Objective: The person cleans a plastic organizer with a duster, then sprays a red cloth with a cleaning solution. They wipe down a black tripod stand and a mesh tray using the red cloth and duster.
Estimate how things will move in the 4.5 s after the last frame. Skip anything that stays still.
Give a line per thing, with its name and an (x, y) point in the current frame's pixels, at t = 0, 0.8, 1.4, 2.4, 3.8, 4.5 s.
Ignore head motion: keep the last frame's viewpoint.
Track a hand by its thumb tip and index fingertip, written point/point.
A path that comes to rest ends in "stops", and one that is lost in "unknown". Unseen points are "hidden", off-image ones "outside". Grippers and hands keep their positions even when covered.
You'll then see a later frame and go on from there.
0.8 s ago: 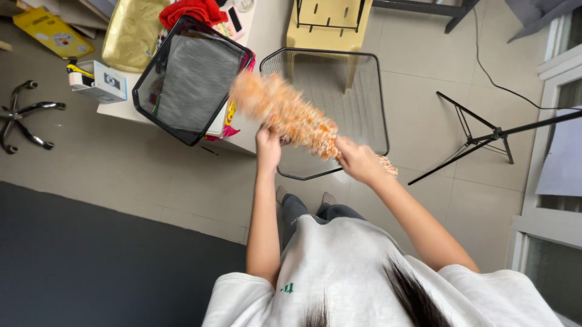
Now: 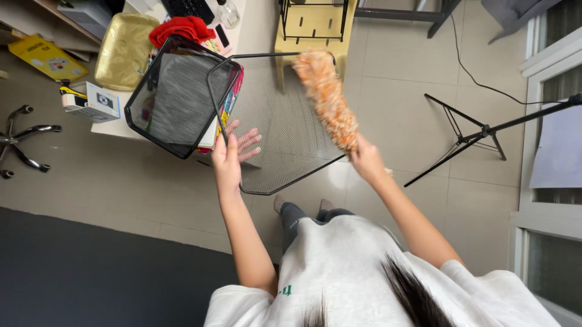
orange and white fluffy duster: (331, 107) (294, 140) (232, 124) (58, 160) (106, 163) (100, 152)
black wire mesh tray: (276, 120) (206, 105) (179, 122) (96, 208) (44, 233) (37, 224)
left hand: (229, 132)/(236, 119) (175, 150)/(173, 135) (123, 163)/(132, 148) (101, 188)/(88, 181) (29, 300)/(15, 286) (18, 300)/(6, 289)
right hand: (352, 146)/(351, 130) (323, 169)/(318, 159) (267, 150)/(263, 135) (116, 208)/(102, 174) (145, 182)/(153, 177) (141, 168)/(138, 161)

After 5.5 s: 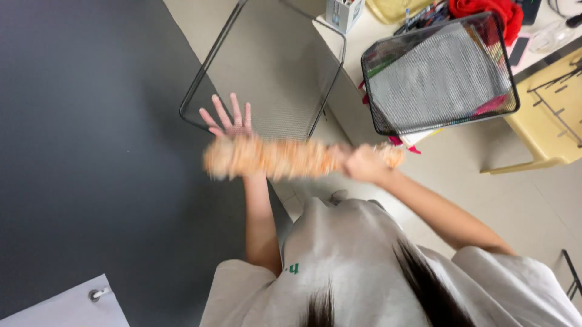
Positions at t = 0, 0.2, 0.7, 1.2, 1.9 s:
orange and white fluffy duster: (286, 158) (366, 51) (291, 119) (491, 96) (521, 93)
black wire mesh tray: (266, 73) (276, 83) (333, 94) (351, 67) outside
left hand: (209, 135)/(200, 114) (216, 137)/(211, 113) (259, 123)/(278, 109) (278, 121)/(292, 99) (483, 33)/(501, 13)
right hand: (342, 166)/(330, 148) (374, 88)/(385, 82) (344, 156)/(341, 134) (475, 122)/(482, 115) (505, 130)/(502, 131)

